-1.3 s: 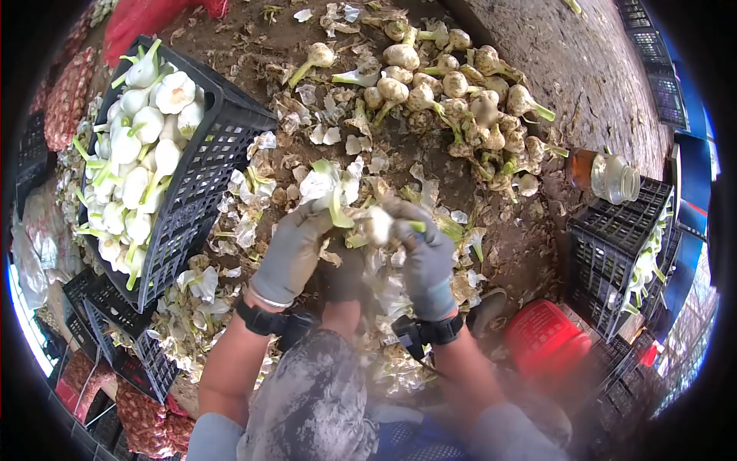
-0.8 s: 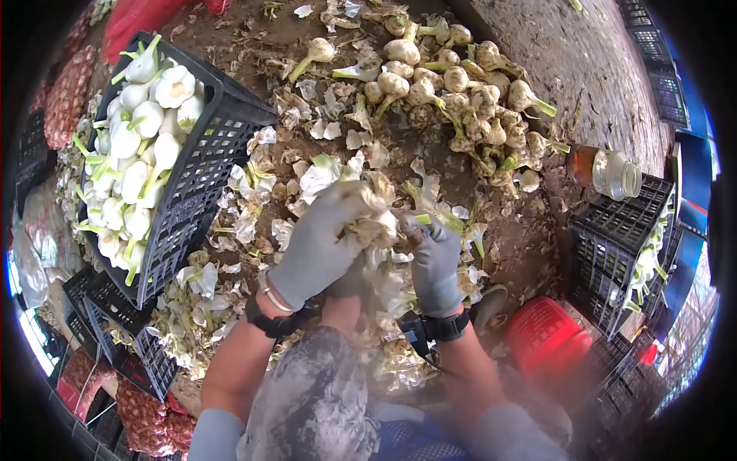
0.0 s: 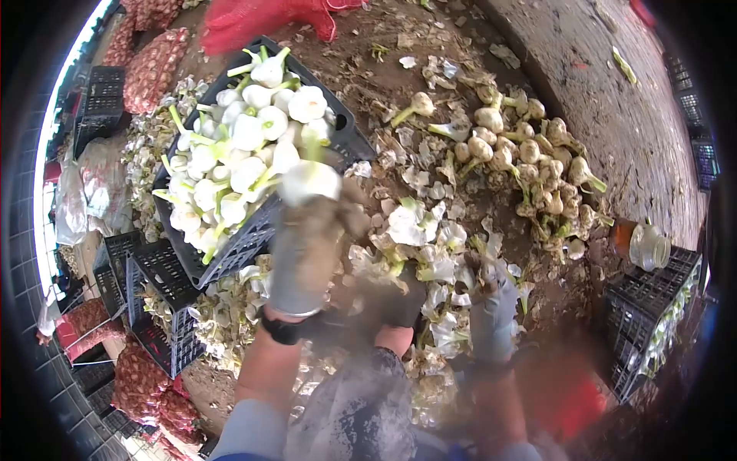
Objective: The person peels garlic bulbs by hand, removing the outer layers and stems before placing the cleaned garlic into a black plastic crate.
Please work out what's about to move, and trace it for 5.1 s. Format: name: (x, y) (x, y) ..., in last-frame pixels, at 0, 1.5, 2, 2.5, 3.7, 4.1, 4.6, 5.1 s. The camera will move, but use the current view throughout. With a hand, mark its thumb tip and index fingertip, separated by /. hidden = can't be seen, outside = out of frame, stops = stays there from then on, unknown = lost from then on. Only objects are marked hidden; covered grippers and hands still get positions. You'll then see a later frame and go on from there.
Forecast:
garlic bulb with green stem: (310, 184) (317, 131) stops
garlic bulb with green stem: (421, 105) (421, 105) (415, 116) (446, 229) (435, 250) (439, 275) (432, 282) (451, 261)
small knife with blue handle: hidden hidden (501, 230) (468, 248) (474, 265) hidden hidden hidden
left hand: (337, 202)/(342, 172) (449, 164)/(445, 144) (428, 134)/(423, 114) (452, 236)/(449, 209) (435, 228)/(448, 240) (442, 249)/(458, 272) (438, 245)/(448, 273) (432, 244)/(432, 245)
right hand: (486, 270)/(473, 260) (509, 235)/(500, 218) (485, 219)/(479, 207) (461, 240)/(464, 223) (460, 261)/(459, 249) (470, 261)/(472, 237) (446, 264)/(447, 250) (474, 256)/(465, 250)

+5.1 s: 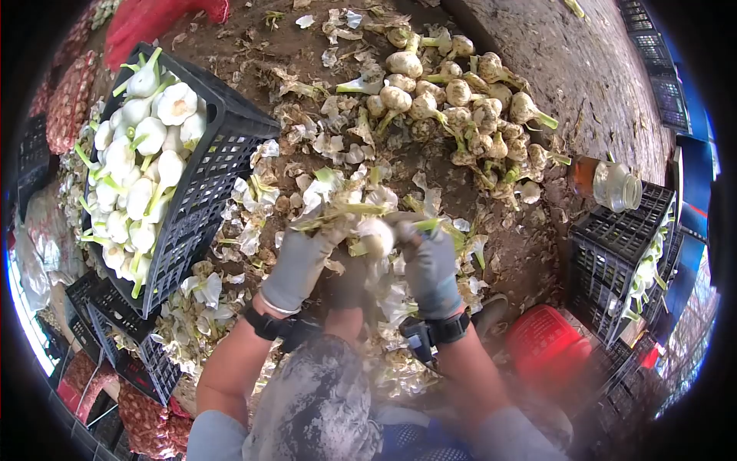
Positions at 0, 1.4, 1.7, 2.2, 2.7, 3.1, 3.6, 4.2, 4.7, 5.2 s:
garlic bulb with green stem: (375, 236) (373, 211) (201, 210) (138, 114) stops
garlic bulb with green stem: (396, 99) (396, 99) (396, 99) (395, 98) (345, 210) (342, 211) (339, 236) (343, 228) (336, 234) (388, 240)
small knife with blue handle: hidden hidden (359, 239) (371, 233) (379, 229) (385, 226) (393, 231) (401, 237) (409, 243) hidden
left hand: (344, 223)/(350, 222) (306, 250)/(291, 233) (224, 216)/(178, 176) (218, 202)/(210, 178) (346, 229)/(335, 190) (350, 223)/(342, 194) (318, 201)/(351, 222) (362, 244)/(338, 198) (310, 236)/(354, 211) (333, 223)/(337, 200)
right hand: (401, 227)/(389, 221) (405, 208)/(388, 204) (325, 223)/(312, 208) (399, 115)/(376, 94) (365, 204)/(360, 205) (366, 213)/(366, 213) (380, 232)/(358, 212) (368, 237)/(360, 224) (387, 233)/(391, 202) (401, 228)/(394, 216)

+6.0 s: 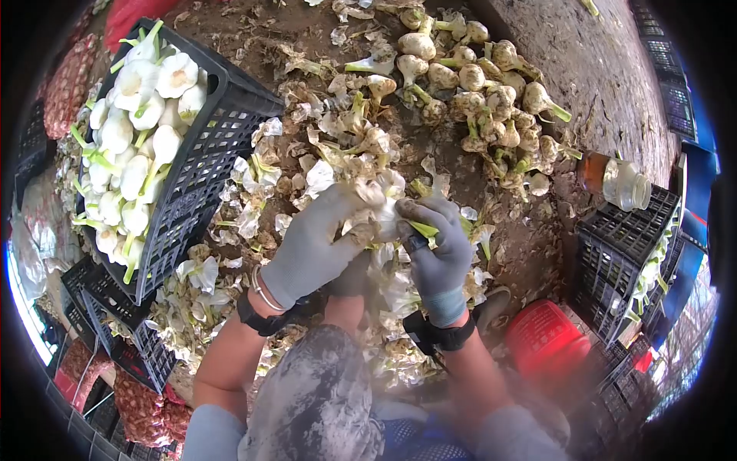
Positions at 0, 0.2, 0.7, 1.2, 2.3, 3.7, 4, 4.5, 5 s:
garlic bulb with green stem: (388, 216) (411, 213) (398, 224) (389, 230) (112, 88) (123, 134) stops
garlic bulb with green stem: (434, 112) (434, 112) (434, 112) (434, 112) (435, 124) (347, 213) (368, 246) (395, 216) (395, 216)
left hand: (359, 225)/(373, 205) (360, 244)/(350, 231) (368, 234)/(357, 231) (403, 258)/(393, 203) (145, 74)/(122, 42) (337, 195)/(357, 188) (358, 214)/(380, 229) (347, 207)/(351, 203) (372, 244)/(367, 219)
right hand: (404, 226)/(408, 206) (424, 217)/(422, 206) (417, 230)/(419, 211) (414, 224)/(397, 218) (438, 147)/(429, 125) (372, 222)/(369, 202) (392, 216)/(374, 180) (419, 216)/(406, 208) (422, 215)/(404, 209)

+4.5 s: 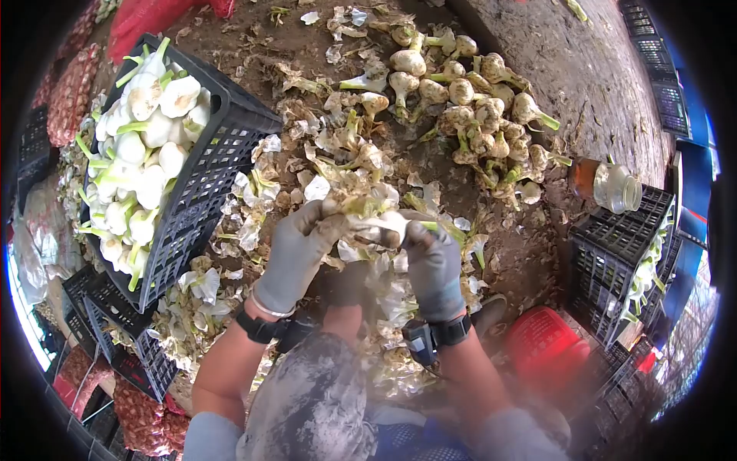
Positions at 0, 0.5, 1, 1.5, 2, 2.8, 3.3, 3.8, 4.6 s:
garlic bulb with green stem: (389, 228) (389, 227) (377, 239) (171, 139) (334, 159) stops
small garlic bulb with green stem: (374, 103) (374, 103) (374, 103) (374, 103) (368, 102) (357, 224) (363, 219) (348, 230) (395, 220)
small knife with blue handle: hidden hidden hidden hidden hidden (393, 216) (401, 217) (382, 205) (437, 215)
left hand: (341, 220)/(346, 216) (366, 254)/(361, 231) (376, 279)/(357, 220) (211, 158)/(175, 130) (303, 209)/(305, 193) (364, 241)/(354, 209) (366, 238)/(365, 203) (340, 205)/(362, 208) (311, 216)/(301, 199)
right hand: (411, 227)/(398, 220) (414, 226)/(396, 221) (392, 239)/(372, 242) (399, 209)/(384, 199) (373, 105)/(354, 88) (378, 214)/(385, 228) (383, 212)/(396, 234) (378, 232)/(373, 218) (417, 218)/(412, 209)

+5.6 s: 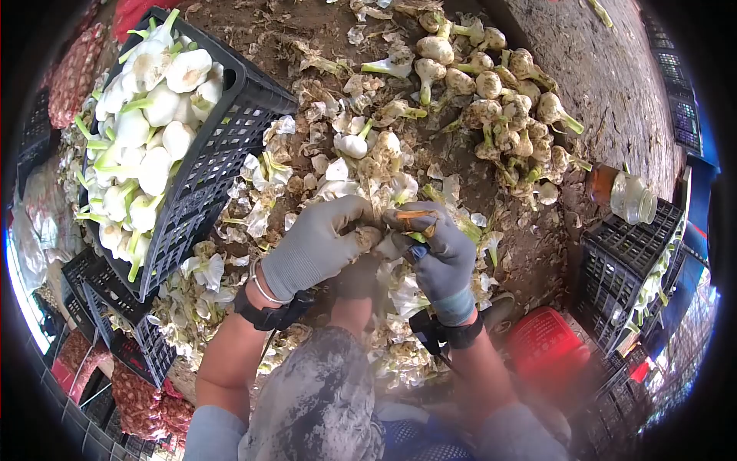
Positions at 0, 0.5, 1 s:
small knife with blue handle: (415, 219) (429, 227) (435, 227)
right hand: (399, 239)/(395, 219) (414, 240)/(414, 222) (415, 255)/(414, 231)

